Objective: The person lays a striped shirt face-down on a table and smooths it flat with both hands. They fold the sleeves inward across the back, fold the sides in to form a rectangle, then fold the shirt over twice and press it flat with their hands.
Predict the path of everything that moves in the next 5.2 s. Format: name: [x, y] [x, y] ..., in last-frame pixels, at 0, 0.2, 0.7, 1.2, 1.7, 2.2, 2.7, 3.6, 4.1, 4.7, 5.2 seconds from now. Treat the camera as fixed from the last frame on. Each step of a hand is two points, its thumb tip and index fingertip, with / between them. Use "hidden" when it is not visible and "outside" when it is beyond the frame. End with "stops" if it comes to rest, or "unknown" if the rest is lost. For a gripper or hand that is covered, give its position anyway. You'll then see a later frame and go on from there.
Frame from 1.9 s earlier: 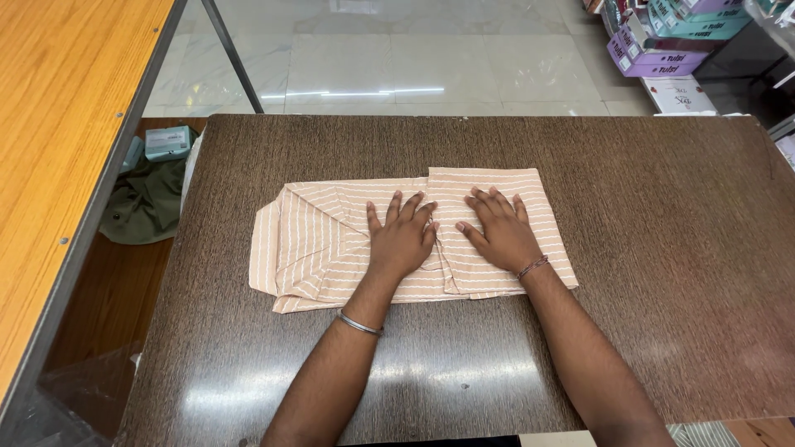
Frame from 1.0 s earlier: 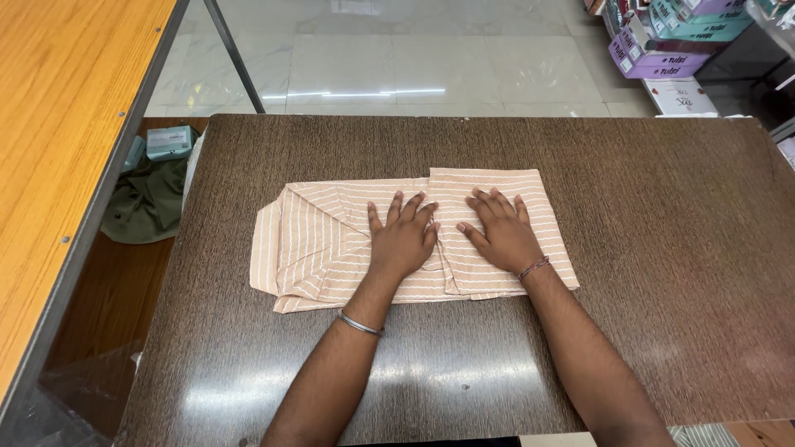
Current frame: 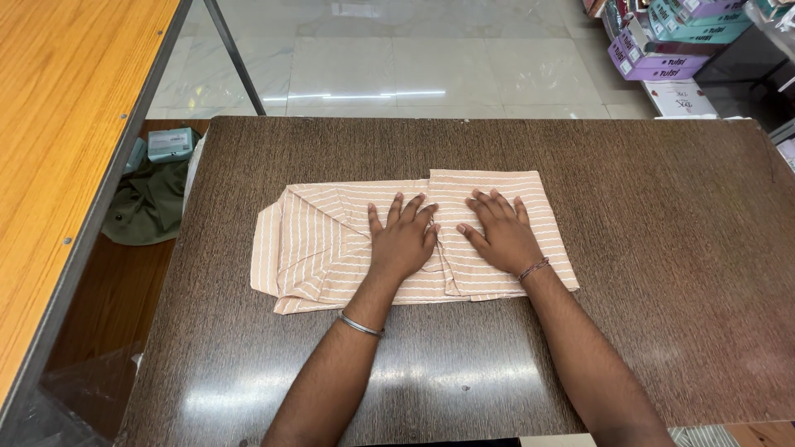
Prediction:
right hand: [461, 228]/[469, 200] [461, 229]/[469, 200] [461, 228]/[470, 201] [461, 228]/[469, 201] [461, 228]/[469, 200] [461, 229]/[469, 200] [462, 228]/[469, 200] [461, 228]/[469, 200] [461, 228]/[469, 200] [462, 227]/[469, 200] [490, 211]/[509, 183]

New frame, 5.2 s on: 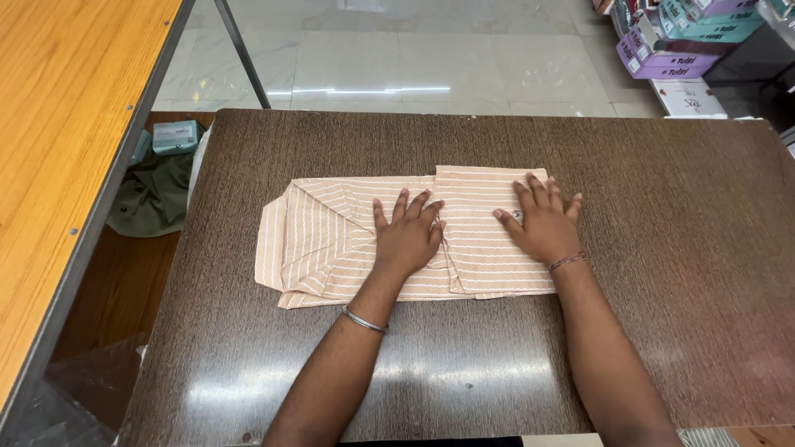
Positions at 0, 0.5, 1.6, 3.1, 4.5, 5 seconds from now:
right hand: [496, 210]/[515, 181] [498, 212]/[515, 185] [516, 200]/[549, 180] [539, 205]/[564, 182] [528, 225]/[548, 193] [540, 219]/[566, 194]

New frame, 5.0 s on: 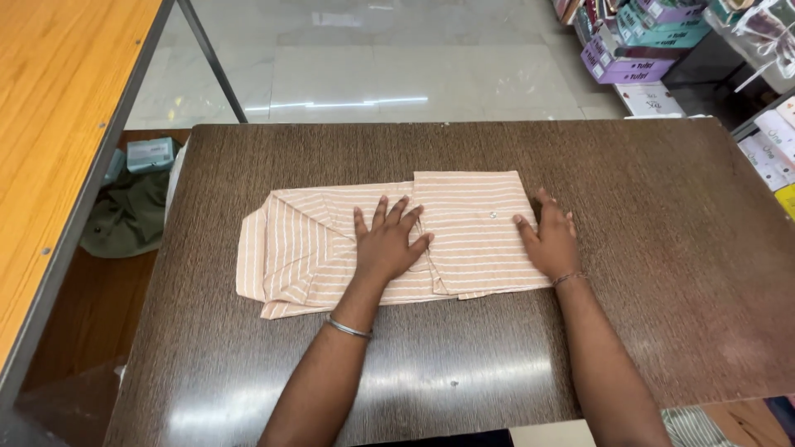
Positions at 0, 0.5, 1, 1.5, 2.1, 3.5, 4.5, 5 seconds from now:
peach striped shirt: [400, 243] [400, 243] [402, 245] [421, 248] [441, 254] [448, 255] stops
left hand: [430, 239]/[418, 210] [430, 239]/[418, 211] [432, 239]/[418, 209] [448, 246]/[435, 215] [466, 253]/[454, 223] stops
right hand: [518, 219]/[541, 194] [530, 214]/[540, 216] [524, 209]/[533, 216] [549, 213]/[545, 223] [583, 207]/[569, 214] stops

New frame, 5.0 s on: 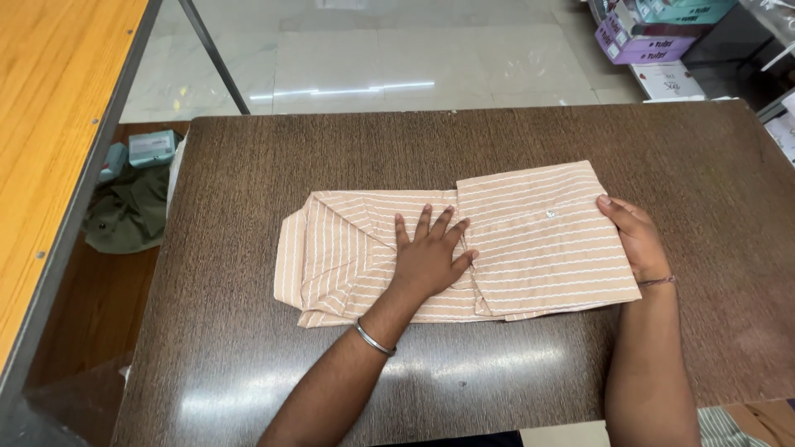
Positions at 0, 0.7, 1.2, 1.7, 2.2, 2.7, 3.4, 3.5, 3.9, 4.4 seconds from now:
peach striped shirt: [452, 251] [452, 248] [452, 250] [452, 252] [457, 250] [461, 250] [457, 249] [454, 250] [428, 252] [422, 255]
left hand: [474, 251]/[464, 218] [474, 251]/[464, 218] [473, 250]/[464, 218] [474, 252]/[465, 219] [477, 252]/[467, 219] [478, 253]/[473, 222] [513, 264]/[520, 228] [509, 260]/[515, 225] [478, 231]/[500, 227] [485, 244]/[496, 238]
right hand: [604, 198]/[586, 202] [602, 197]/[586, 202] [601, 197]/[583, 200] [602, 197]/[583, 201] [607, 192]/[588, 194] [611, 190]/[580, 189] [591, 194]/[549, 189] [584, 198]/[540, 199] [541, 213]/[510, 215] [511, 237]/[494, 232]

